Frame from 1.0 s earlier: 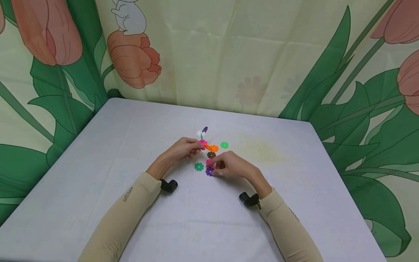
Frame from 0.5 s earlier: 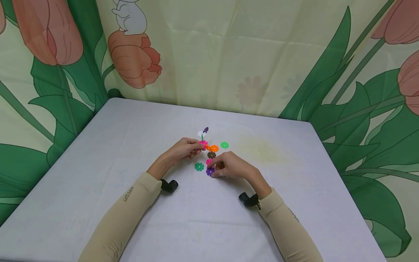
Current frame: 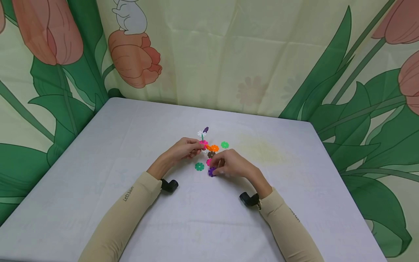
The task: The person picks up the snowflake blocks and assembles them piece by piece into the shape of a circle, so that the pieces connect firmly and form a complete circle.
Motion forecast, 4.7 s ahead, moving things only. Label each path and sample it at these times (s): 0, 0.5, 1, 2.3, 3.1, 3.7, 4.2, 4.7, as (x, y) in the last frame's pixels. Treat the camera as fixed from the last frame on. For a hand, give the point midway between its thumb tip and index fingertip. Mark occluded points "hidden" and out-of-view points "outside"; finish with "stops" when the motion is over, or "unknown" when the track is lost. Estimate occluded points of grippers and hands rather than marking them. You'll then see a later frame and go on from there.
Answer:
purple snowflake block: (212, 172) (213, 171) (214, 171) (218, 154) (217, 154) stops
right hand: (213, 173) (216, 174) (218, 173) (222, 158) (219, 158) (217, 161) stops

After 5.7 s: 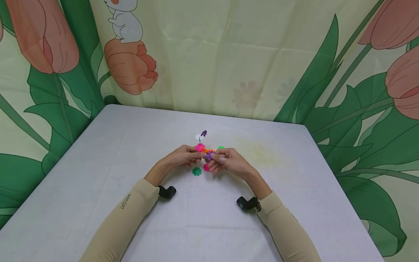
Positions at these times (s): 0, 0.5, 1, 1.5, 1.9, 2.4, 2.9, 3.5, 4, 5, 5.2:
pink snowflake block: (207, 167) (207, 167) (207, 167) (213, 169) (214, 168) (214, 162) (214, 158) (213, 157) stops
right hand: (212, 161) (212, 159) (209, 169) (214, 171) (216, 173) (218, 167) (217, 162) (215, 162) stops

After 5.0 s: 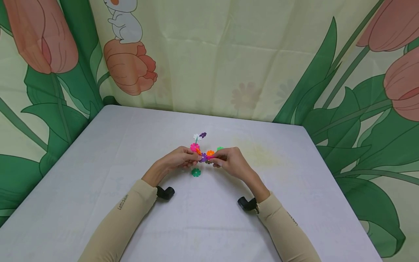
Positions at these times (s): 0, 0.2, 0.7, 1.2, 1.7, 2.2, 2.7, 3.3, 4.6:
multicolored snowflake block chain: (195, 146) (195, 146) (195, 145) (197, 139) stops
purple snowflake block: (204, 157) (204, 157) (205, 155) (202, 149) stops

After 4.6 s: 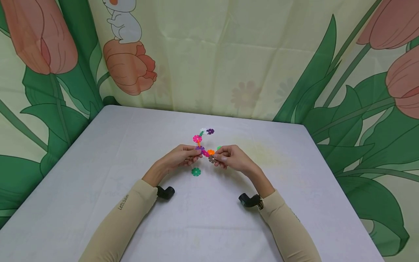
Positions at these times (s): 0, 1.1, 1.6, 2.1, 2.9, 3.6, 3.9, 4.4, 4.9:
brown snowflake block: (213, 159) (211, 160) (211, 160) (210, 159) (207, 157) (204, 154) stops
right hand: (215, 159) (214, 161) (214, 162) (214, 160) (213, 156) (223, 149) (225, 152) (227, 157) (221, 156)

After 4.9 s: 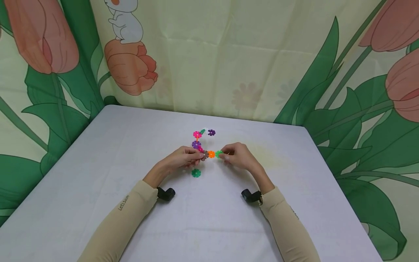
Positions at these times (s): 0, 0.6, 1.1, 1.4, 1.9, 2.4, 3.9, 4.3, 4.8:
light green snowflake block: (219, 154) (212, 154) (210, 152) (209, 153) (209, 154) (208, 156) (206, 151) stops
right hand: (221, 157) (214, 157) (212, 157) (212, 157) (212, 158) (213, 159) (212, 156) (214, 154) (216, 157)

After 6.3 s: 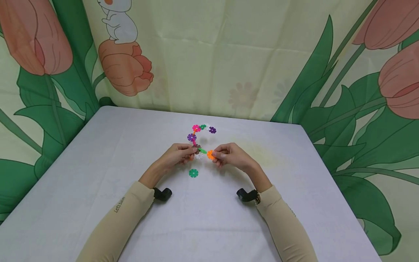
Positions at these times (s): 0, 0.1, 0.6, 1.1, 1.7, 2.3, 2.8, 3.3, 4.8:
pink snowflake block: (194, 143) (194, 143) (195, 144) (195, 144) (195, 145) (194, 146) (194, 146) (194, 148) (190, 135)
brown snowflake block: (197, 149) (197, 149) (197, 149) (198, 150) (197, 150) (197, 152) (197, 152) (197, 154) (189, 140)
light green snowflake block: (203, 151) (203, 151) (203, 152) (203, 152) (202, 153) (202, 154) (202, 154) (202, 156) (193, 146)
orange snowflake block: (211, 155) (211, 155) (210, 155) (209, 156) (209, 157) (209, 158) (208, 159) (207, 160) (198, 151)
right hand: (214, 157) (214, 157) (212, 157) (212, 158) (213, 159) (212, 159) (212, 160) (211, 161) (203, 159)

